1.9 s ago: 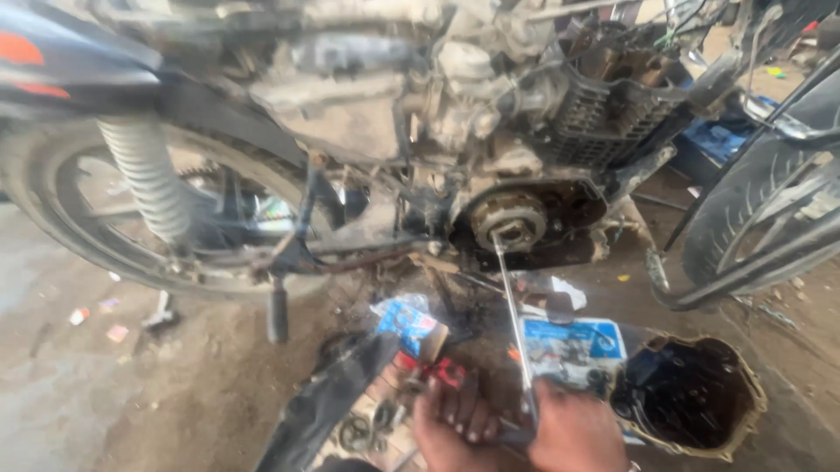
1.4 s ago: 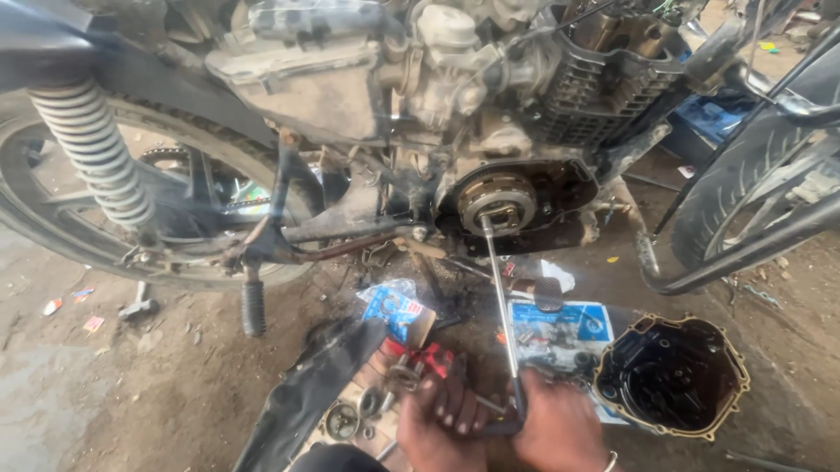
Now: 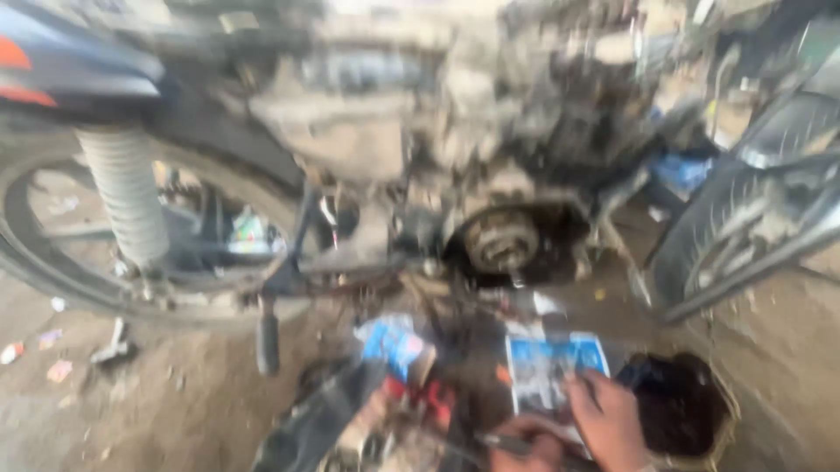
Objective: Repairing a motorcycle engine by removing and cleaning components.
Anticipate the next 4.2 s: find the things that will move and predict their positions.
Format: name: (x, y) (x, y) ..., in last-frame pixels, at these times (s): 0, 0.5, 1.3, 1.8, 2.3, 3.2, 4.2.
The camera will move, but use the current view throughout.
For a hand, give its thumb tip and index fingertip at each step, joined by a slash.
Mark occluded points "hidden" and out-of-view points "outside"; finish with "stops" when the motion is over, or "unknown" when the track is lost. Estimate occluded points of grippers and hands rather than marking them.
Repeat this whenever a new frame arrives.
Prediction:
T-handle socket wrench: (514, 444) (584, 358) (553, 329) (541, 337) (551, 345) (538, 340) hidden
left hand: (549, 419)/(553, 429) (576, 440)/(592, 446) (530, 270)/(521, 283) (532, 276)/(522, 287) (536, 273)/(540, 286) (501, 240)/(499, 259) (484, 206)/(483, 222)
right hand: (573, 370)/(577, 379) (594, 418)/(573, 408) (562, 392)/(567, 358) (551, 398)/(561, 360) (595, 440)/(572, 373) (552, 437)/(561, 372) unknown

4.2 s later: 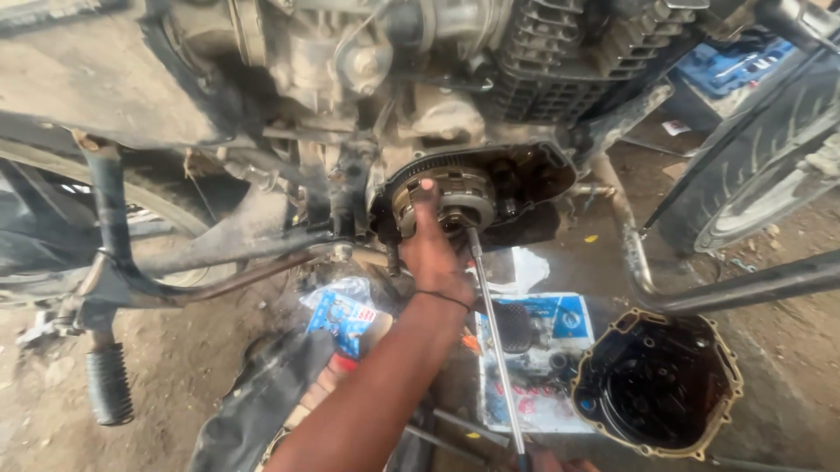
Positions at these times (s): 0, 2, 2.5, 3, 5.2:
left hand: (425, 185)/(435, 196) (447, 241)/(489, 218) (450, 243)/(493, 223) (423, 279)/(495, 208) (428, 231)/(470, 209)

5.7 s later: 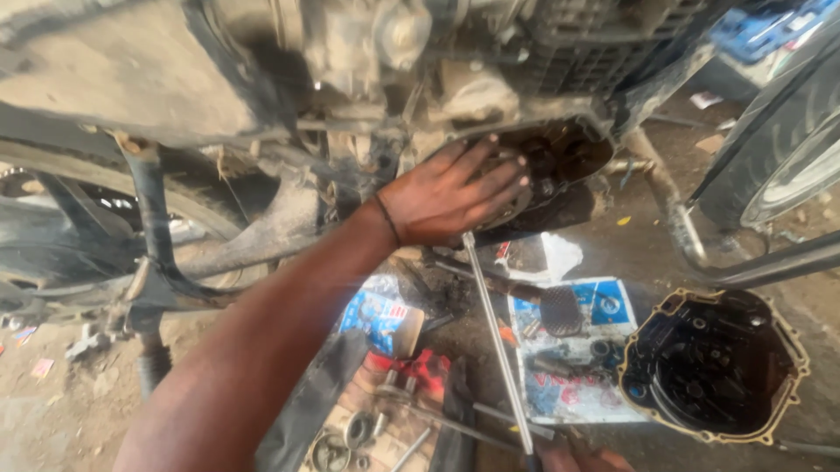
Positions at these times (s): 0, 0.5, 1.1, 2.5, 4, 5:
T-handle socket wrench: hidden (511, 341) (530, 338) (521, 353) (553, 351) (555, 344)
left hand: (475, 199)/(522, 175) (480, 252)/(530, 187) (496, 241)/(519, 153) (498, 204)/(542, 176) (518, 242)/(513, 153) (468, 210)/(524, 166)

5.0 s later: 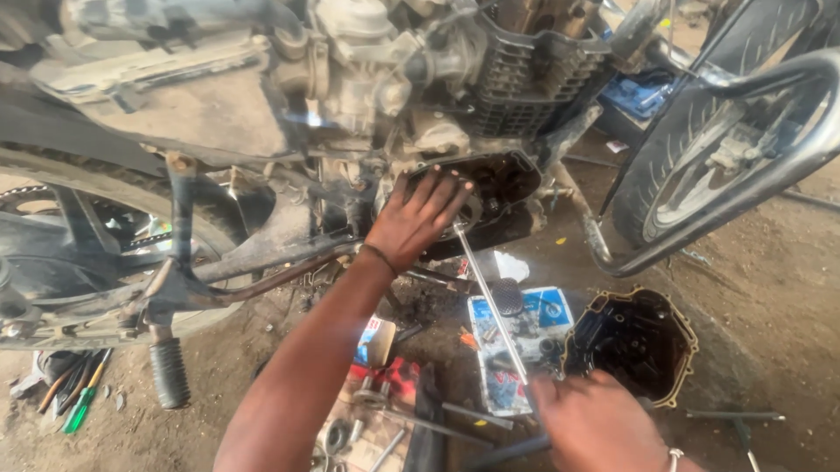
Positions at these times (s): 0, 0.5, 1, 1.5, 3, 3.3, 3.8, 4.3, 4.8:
T-handle socket wrench: (504, 334) (499, 350) (492, 355) (484, 358) (474, 373) stops
small round metal bearing: hidden hidden hidden hidden outside (275, 468) (426, 471) (497, 414) (477, 399)
left hand: (426, 221)/(468, 183) (441, 219)/(463, 186) (443, 219)/(460, 190) (441, 221)/(463, 189) outside (286, 462)/(286, 454) outside/(407, 470) outside (506, 460)/(498, 444)
right hand: (570, 434)/(548, 389) (541, 430)/(537, 390) (546, 426)/(529, 389) (536, 442)/(530, 398) (661, 415)/(639, 400) (664, 421)/(642, 392) outside outside outside/(504, 449)

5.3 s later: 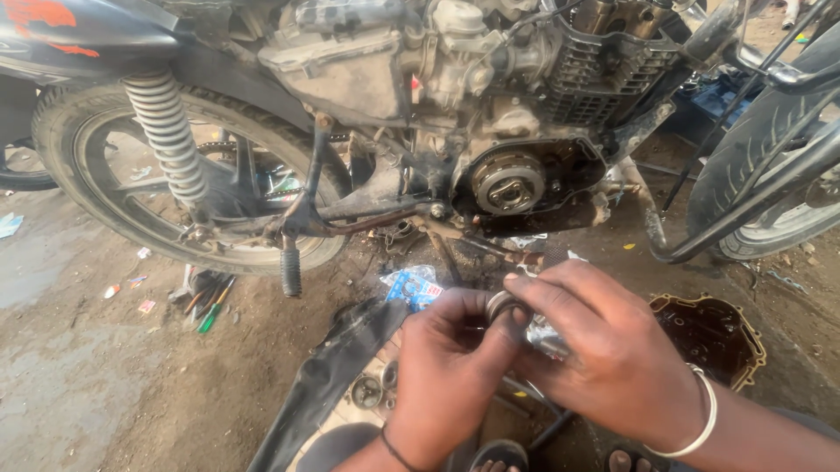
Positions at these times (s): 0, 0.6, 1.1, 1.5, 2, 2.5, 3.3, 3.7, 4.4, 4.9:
small round metal bearing: (508, 311) (496, 305) (481, 302) (508, 301) (530, 310) (518, 296) (469, 258) (520, 292) (527, 291) (517, 217)
left hand: (517, 317)/(512, 317) (502, 308)/(503, 307) (489, 308)/(489, 303) (516, 305)/(507, 299) (539, 322)/(528, 307) (527, 302)/(517, 297) (481, 264)/(475, 260) (522, 298)/(515, 283) (528, 304)/(521, 291) (534, 257)/(506, 239)
right hand: (511, 351)/(513, 281) (509, 374)/(529, 338) (537, 413)/(529, 332) (556, 401)/(547, 311) (547, 348)/(537, 306) (539, 385)/(543, 271) (551, 431)/(539, 395) (544, 381)/(539, 332) (530, 327)/(524, 268) (497, 232)/(516, 208)

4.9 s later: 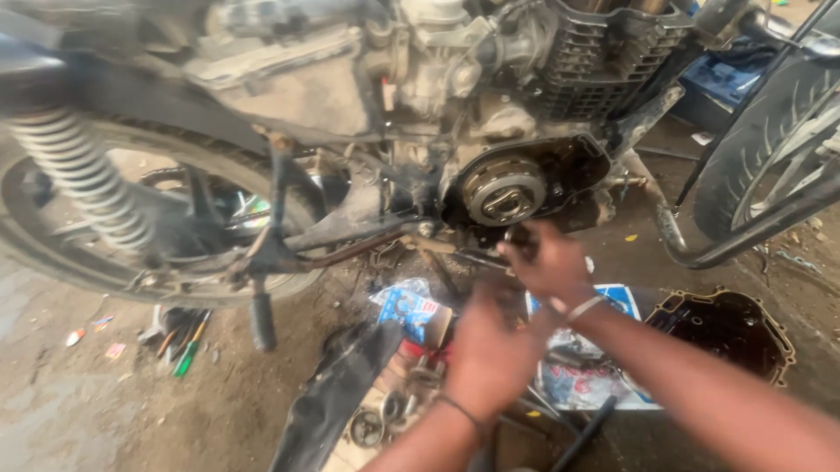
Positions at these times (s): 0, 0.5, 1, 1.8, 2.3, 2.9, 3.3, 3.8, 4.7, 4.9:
small round metal bearing: (520, 239) (516, 226) (506, 225) (503, 227) (503, 223) (505, 218) (502, 224) (502, 220) stops
left hand: (553, 307)/(513, 277) (524, 271)/(508, 257) (494, 230)/(489, 230) (491, 223)/(486, 226) (496, 217)/(484, 223) (497, 216)/(485, 224) (494, 224)/(483, 224) (488, 220)/(478, 222) (483, 206)/(480, 223) (481, 206)/(480, 227)
right hand: (498, 259)/(518, 228) (499, 224)/(531, 215) (505, 223)/(523, 218) (508, 220)/(523, 205) (512, 216)/(519, 204) (515, 212)/(520, 203) (512, 227)/(521, 204) (517, 217)/(522, 200) (504, 222)/(520, 204) (499, 223)/(521, 204)

